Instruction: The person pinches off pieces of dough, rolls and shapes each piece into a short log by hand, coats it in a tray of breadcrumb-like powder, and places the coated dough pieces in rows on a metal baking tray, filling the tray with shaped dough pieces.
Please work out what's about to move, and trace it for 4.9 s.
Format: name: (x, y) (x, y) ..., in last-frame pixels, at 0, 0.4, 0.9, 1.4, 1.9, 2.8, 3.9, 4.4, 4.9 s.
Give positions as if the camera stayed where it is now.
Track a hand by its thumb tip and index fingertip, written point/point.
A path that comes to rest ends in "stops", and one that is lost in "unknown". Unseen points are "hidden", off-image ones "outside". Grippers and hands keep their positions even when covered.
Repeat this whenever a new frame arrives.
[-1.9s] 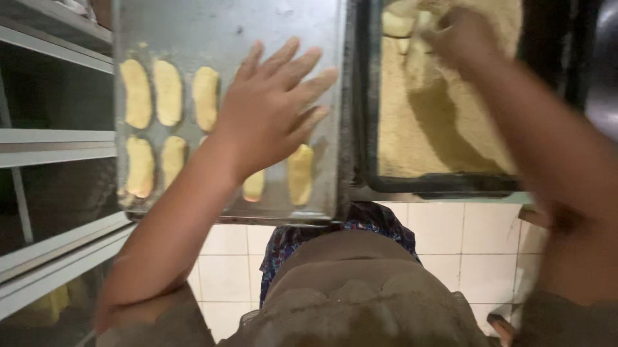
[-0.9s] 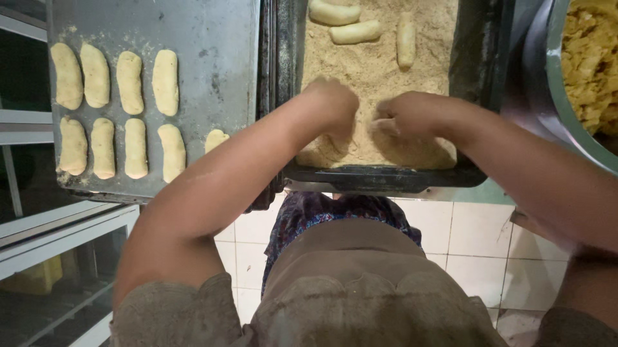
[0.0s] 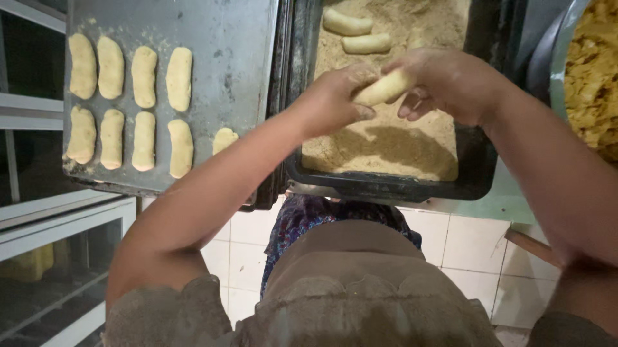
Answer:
dough log: (384, 88) (371, 137) (385, 123) (384, 132) (411, 72) (225, 85) (219, 82) (225, 89) (217, 82)
left hand: (364, 113)/(372, 98) (349, 145)/(353, 133) (365, 132)/(370, 127) (370, 139)/(389, 123) (398, 119)/(393, 104) (212, 124)/(233, 103) (249, 145)/(254, 117) (244, 144)/(251, 115) (243, 133)/(252, 93)
right hand: (404, 75)/(390, 83) (377, 154)/(378, 130) (406, 115)/(402, 118) (389, 144)/(387, 137) (422, 86)/(417, 62) (243, 81)/(241, 59) (251, 123)/(232, 75) (261, 97)/(227, 73) unknown

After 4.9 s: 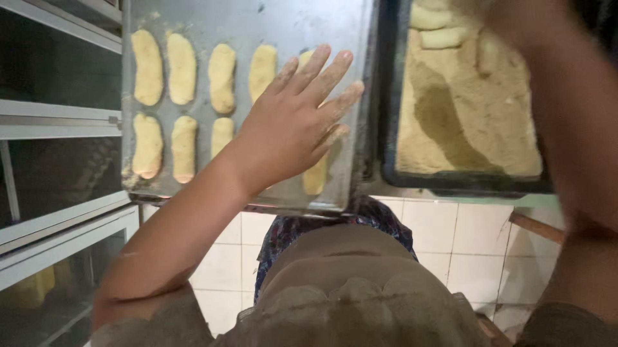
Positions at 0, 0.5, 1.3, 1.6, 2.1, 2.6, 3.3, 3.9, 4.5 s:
dough log: (444, 38) (428, 86) (444, 118) (488, 84) (483, 57) (508, 61) (501, 45) outside outside
left hand: (343, 132)/(359, 87) (416, 78)/(416, 66) (417, 141)/(421, 123) (443, 122)/(464, 98) (467, 105)/(470, 44) (480, 88)/(494, 27) (390, 49)/(402, 14) (137, 8)/outside outside

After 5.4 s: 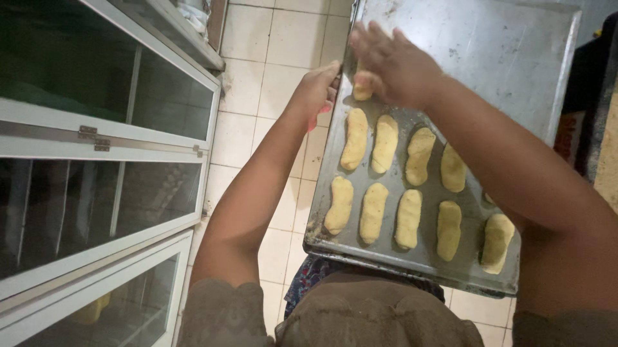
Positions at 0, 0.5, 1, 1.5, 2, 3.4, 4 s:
dough log: outside outside outside (577, 193) (579, 205) outside (398, 8)
left hand: (339, 64)/(349, 76) (340, 63)/(350, 75) (459, 71)/(453, 33) (544, 195)/(548, 185) (547, 212)/(555, 197) (581, 181)/(602, 153) (362, 29)/(370, 11)
right hand: (361, 76)/(357, 32) (356, 84)/(352, 45) outside (563, 201)/(565, 184) (565, 213)/(561, 202) outside outside

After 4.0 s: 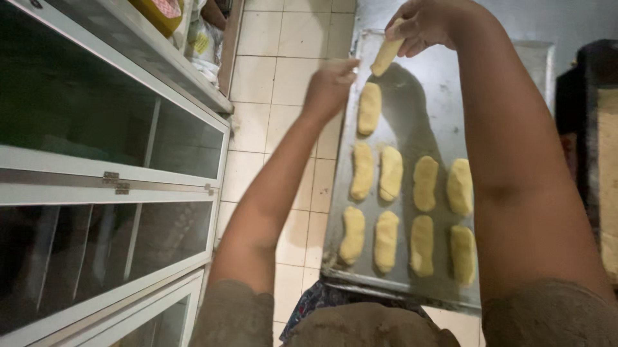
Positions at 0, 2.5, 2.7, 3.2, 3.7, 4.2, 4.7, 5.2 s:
dough log: (388, 48) (377, 57) stops
dough log: (598, 142) (598, 142) (571, 136) (574, 212) (598, 229) outside outside outside
left hand: (358, 68)/(364, 53) (574, 168)/(582, 158) (562, 163)/(564, 162) (551, 218)/(544, 202) (584, 253)/(564, 234) outside (602, 239)/(608, 196) (583, 165)/(608, 142)
right hand: (388, 34)/(388, 35) (597, 124)/(612, 104) (562, 148)/(566, 131) (576, 232)/(563, 209) (585, 244)/(563, 220) outside outside outside

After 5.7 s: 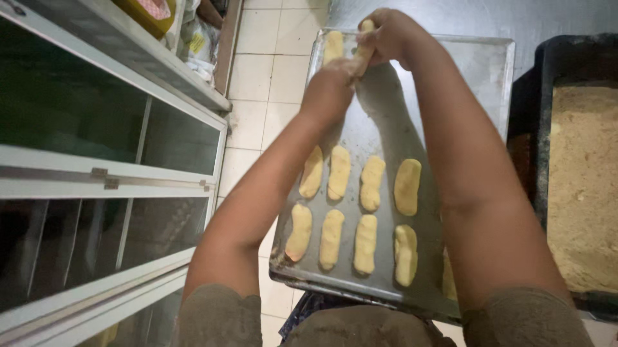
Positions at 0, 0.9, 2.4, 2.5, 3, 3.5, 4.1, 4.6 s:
dough log: (362, 50) (365, 55) (364, 67) stops
dough log: (558, 126) (558, 126) (558, 126) (575, 132) (555, 191) (574, 224) (577, 238) outside
left hand: (351, 80)/(364, 67) (359, 86)/(366, 67) (467, 128)/(472, 84) (508, 145)/(515, 108) (519, 186)/(515, 174) (537, 236)/(539, 225) (535, 247)/(531, 237) (599, 221)/(605, 202)
right hand: (351, 34)/(351, 29) (377, 62)/(352, 40) (582, 118)/(590, 89) (552, 134)/(552, 106) (551, 205)/(545, 178) (566, 216)/(549, 205) (569, 257)/(551, 229) outside/(597, 181)

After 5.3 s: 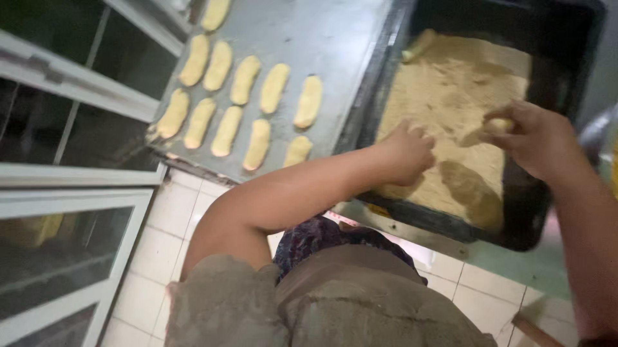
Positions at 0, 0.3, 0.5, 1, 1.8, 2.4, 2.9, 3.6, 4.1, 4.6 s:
dough log: (488, 130) (466, 69) outside (245, 21) (252, 24) (247, 32) (237, 26) stops
dough log: (418, 46) (418, 46) hidden hidden hidden hidden hidden (406, 57) (425, 142) (402, 181)
left hand: (420, 176)/(433, 163) (425, 134)/(442, 111) (333, 33)/(344, 11) (234, 43)/(249, 29) (283, 76)/(274, 44) (266, 69)/(268, 43) (245, 5)/outside (392, 108)/(398, 80) (413, 144)/(418, 133) (378, 190)/(377, 177)
right hand: (486, 136)/(488, 114) (476, 69)/(484, 40) outside (266, 22)/(268, 13) (282, 51)/(267, 21) (273, 46)/(261, 22) outside (413, 67)/(407, 47) (423, 165)/(418, 154) (406, 188)/(407, 171)

